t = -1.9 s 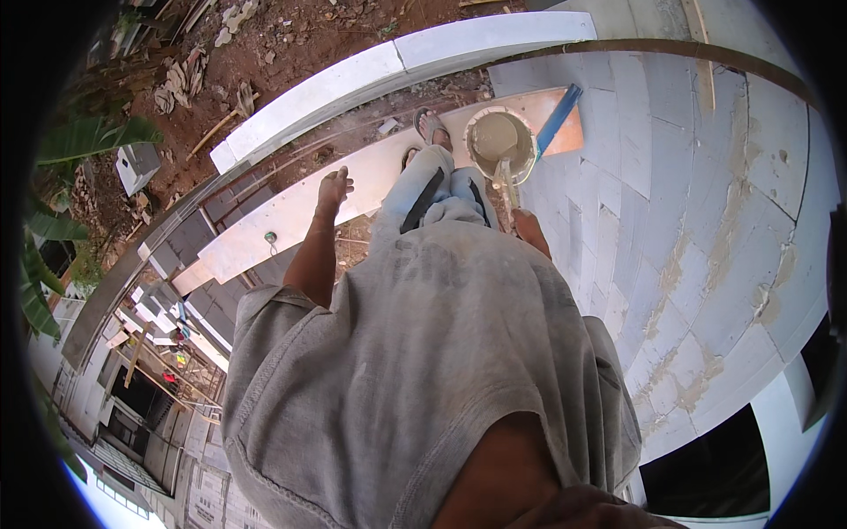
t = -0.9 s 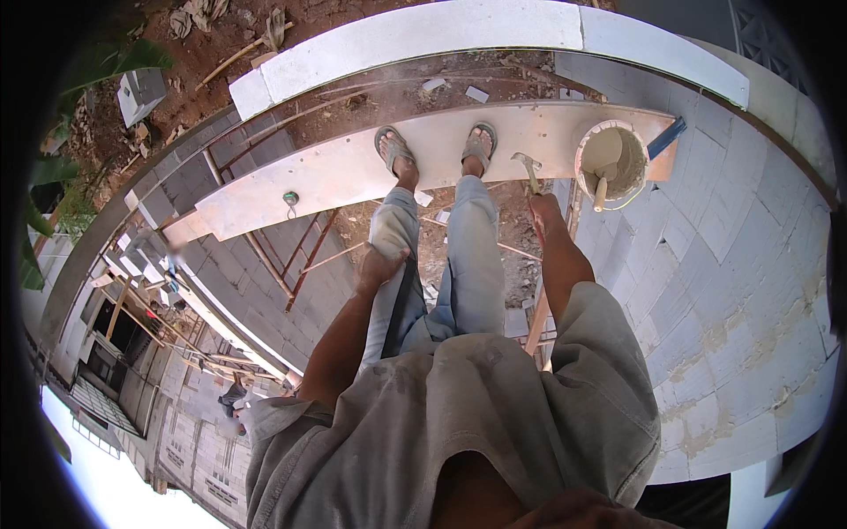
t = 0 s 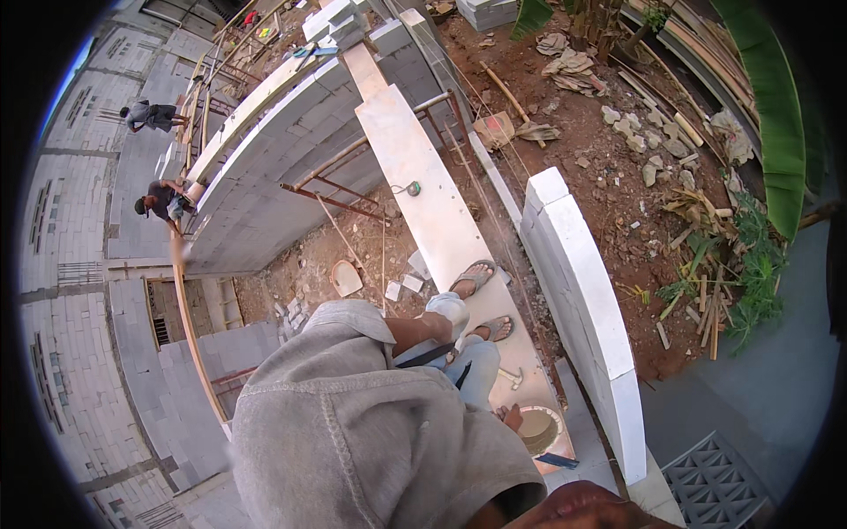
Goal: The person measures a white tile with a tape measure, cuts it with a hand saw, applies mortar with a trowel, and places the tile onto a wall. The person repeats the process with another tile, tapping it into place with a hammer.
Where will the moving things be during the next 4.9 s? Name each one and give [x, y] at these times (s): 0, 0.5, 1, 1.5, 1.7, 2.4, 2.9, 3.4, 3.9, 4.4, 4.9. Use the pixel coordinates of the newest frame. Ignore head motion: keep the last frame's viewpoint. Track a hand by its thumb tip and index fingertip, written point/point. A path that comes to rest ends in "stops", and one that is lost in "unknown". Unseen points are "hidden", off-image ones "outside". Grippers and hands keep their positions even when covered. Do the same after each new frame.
left hand: [453, 342]/[447, 325] [450, 364]/[467, 359] [422, 260]/[425, 249] [419, 206]/[411, 201] [382, 180]/[372, 178] [427, 149]/[422, 154] [399, 159]/[394, 167] [388, 233]/[386, 234] [391, 178]/[388, 186] [371, 167]/[371, 180] [368, 147]/[365, 158]
right hand: [515, 400]/[510, 400] [530, 337]/[529, 336] [453, 304]/[450, 311] [457, 280]/[467, 292] [485, 315]/[483, 331] [434, 315]/[426, 307] [535, 340]/[530, 318] [465, 333]/[461, 338] [496, 311]/[494, 320] [490, 217]/[494, 231] [452, 251]/[457, 258]

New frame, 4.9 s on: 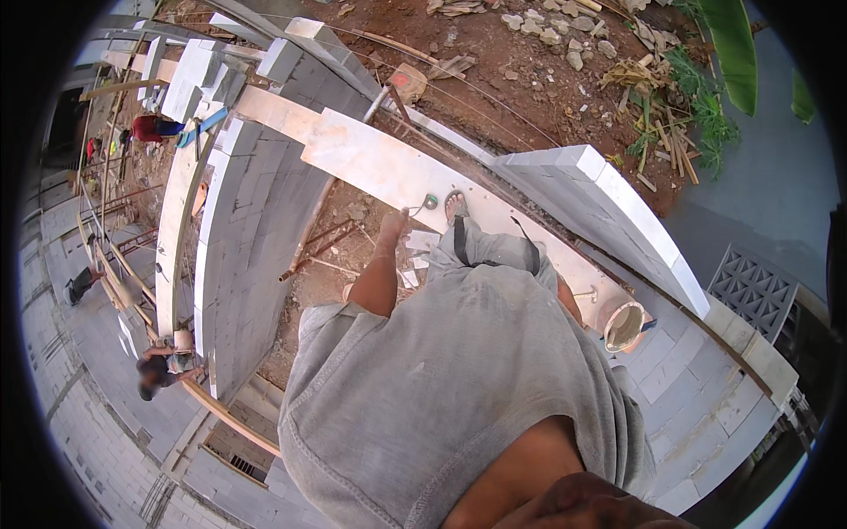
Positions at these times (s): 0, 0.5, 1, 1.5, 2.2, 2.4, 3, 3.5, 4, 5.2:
left hand: [396, 208]/[396, 218] [395, 211]/[398, 222] [409, 238]/[413, 248] [429, 222]/[430, 230] [336, 218]/[352, 230] [288, 222]/[299, 228] [295, 214]/[302, 222] [238, 175]/[248, 184] [213, 99]/[219, 108] [196, 80]/[194, 94]
right hand: [552, 258]/[547, 257] [548, 284]/[528, 289] [596, 186]/[582, 184] [548, 205]/[549, 203] [457, 141]/[464, 148] [404, 124]/[413, 128] [369, 99]/[380, 104] [313, 68]/[322, 74] [318, 103]/[336, 112] [216, 66]/[228, 73]

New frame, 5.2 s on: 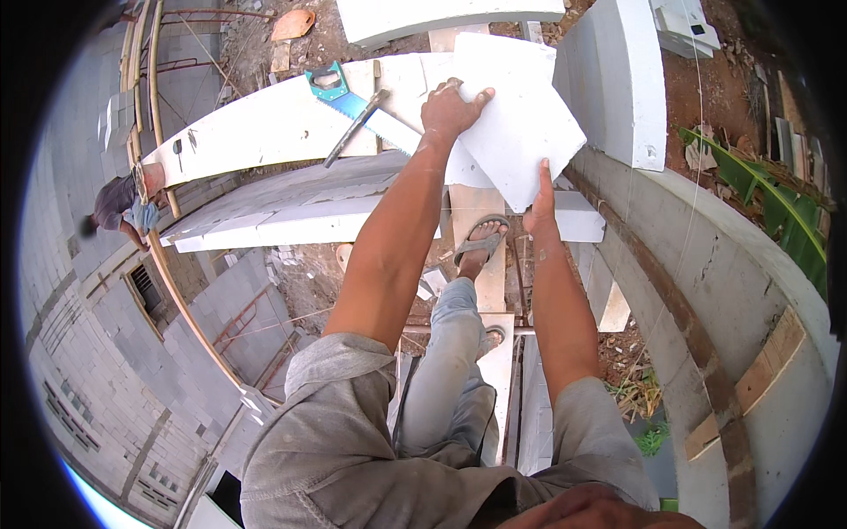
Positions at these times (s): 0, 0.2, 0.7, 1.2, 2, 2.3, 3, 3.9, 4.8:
white block tile: [519, 135] [505, 183] [505, 410] [505, 477] [470, 514] [467, 485] [480, 432] [482, 418] [488, 429]
green tape measure: hidden hidden hidden [479, 411] [479, 411] [479, 411] hidden [477, 394] [487, 422]
left hand: [487, 93]/[449, 85] [473, 161]/[434, 154] [463, 379]/[461, 359] [523, 461]/[517, 421] [531, 465]/[505, 444] [505, 464]/[492, 442] [501, 433]/[503, 413] [488, 422]/[494, 428] [484, 420]/[484, 416]
right hand: [541, 159]/[528, 158] [532, 220]/[528, 213] [502, 449]/[535, 430] [470, 505]/[507, 496] [430, 515]/[460, 525] [446, 509]/[449, 505] [466, 445]/[459, 428] [478, 385]/[483, 388] [481, 418]/[480, 415]

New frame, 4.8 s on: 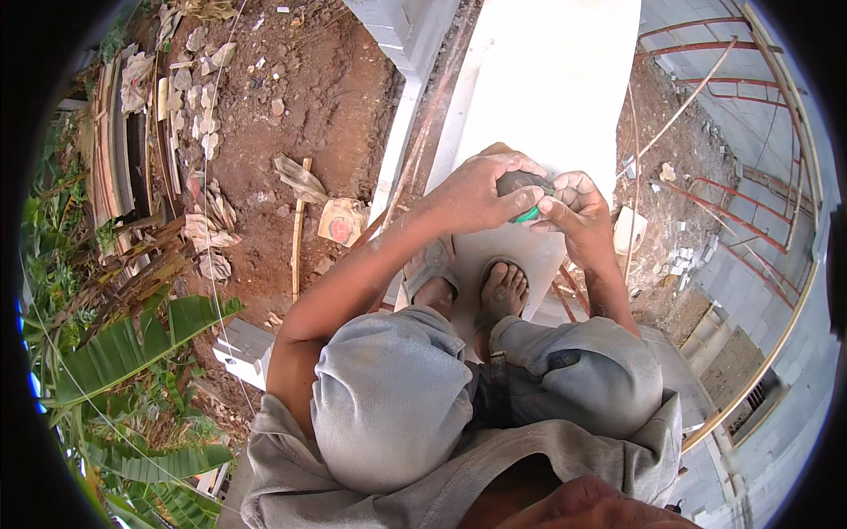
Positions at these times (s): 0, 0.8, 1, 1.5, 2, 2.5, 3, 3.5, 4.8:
green tape measure: [524, 194] [451, 50] [456, 61] [450, 56] [438, 47] [447, 52] [457, 51] stops
left hand: [537, 196]/[537, 174] [451, 59]/[447, 47] [466, 68]/[457, 61] [470, 61]/[458, 63] [442, 50]/[427, 50] [472, 59]/[466, 54] [478, 59]/[471, 54] [477, 59]/[471, 54] [473, 60]/[463, 58]
right hand: [546, 197]/[550, 184] [589, 103]/[579, 101] [595, 108]/[584, 108] [590, 106]/[581, 106] [598, 112]/[588, 110] [600, 111]/[592, 110] [608, 109]/[593, 110] [611, 109]/[598, 108] [612, 110]/[600, 108]

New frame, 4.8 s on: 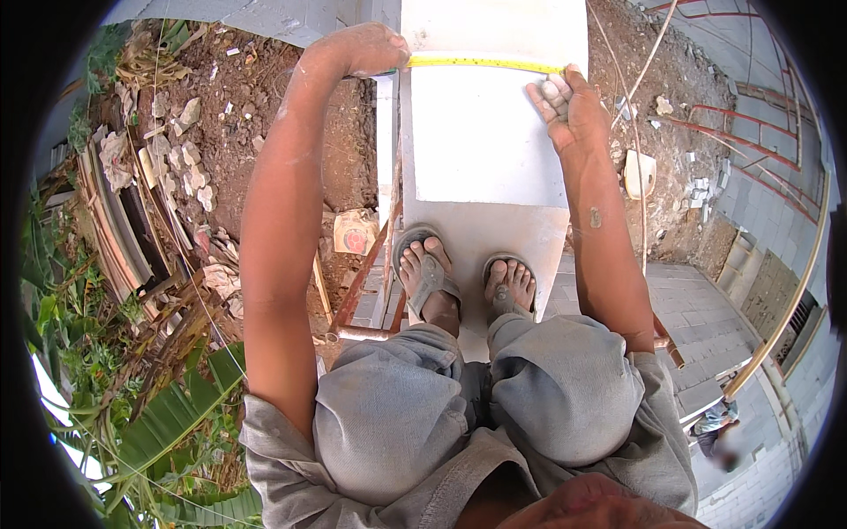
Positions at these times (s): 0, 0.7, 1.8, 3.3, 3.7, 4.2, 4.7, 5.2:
white block tile: [490, 122] [490, 122] [490, 122] [490, 122] [490, 122] [495, 128] outside outside
green tape measure: [381, 66] [389, 75] [393, 137] [390, 248] [488, 270] [481, 251] [473, 229] [473, 229]
left hand: [402, 65]/[395, 64] [396, 74]/[389, 73] [411, 139]/[408, 135] [407, 253]/[394, 246] [511, 256]/[488, 223] [456, 204]/[480, 153] [487, 42]/outside [384, 344]/[380, 336]
right hand: [569, 72]/[556, 72] [571, 78]/[561, 79] [573, 131]/[560, 134] [534, 237]/[522, 251] [511, 244]/[491, 257] [463, 257]/[458, 220] [552, 96]/[571, 88] [618, 424]/[610, 431]

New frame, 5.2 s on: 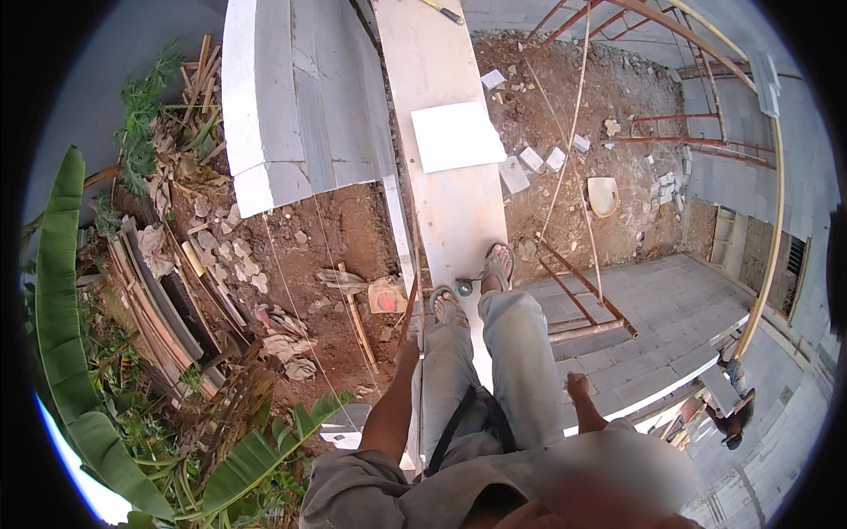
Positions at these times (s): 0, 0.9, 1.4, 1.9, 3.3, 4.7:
white block tile: [457, 136] [457, 136] [457, 136] [457, 136] [464, 131] [486, 112]
hand saw with green handle: outside outside outside outside [538, 174] [532, 101]
left hand: [432, 347]/[429, 345] [394, 17]/[391, 32] outside outside [438, 137]/[416, 150] [489, 92]/[484, 91]
right hand: [573, 376]/[572, 383] [546, 57]/[552, 60] outside outside [536, 265]/[537, 281] [539, 173]/[545, 183]

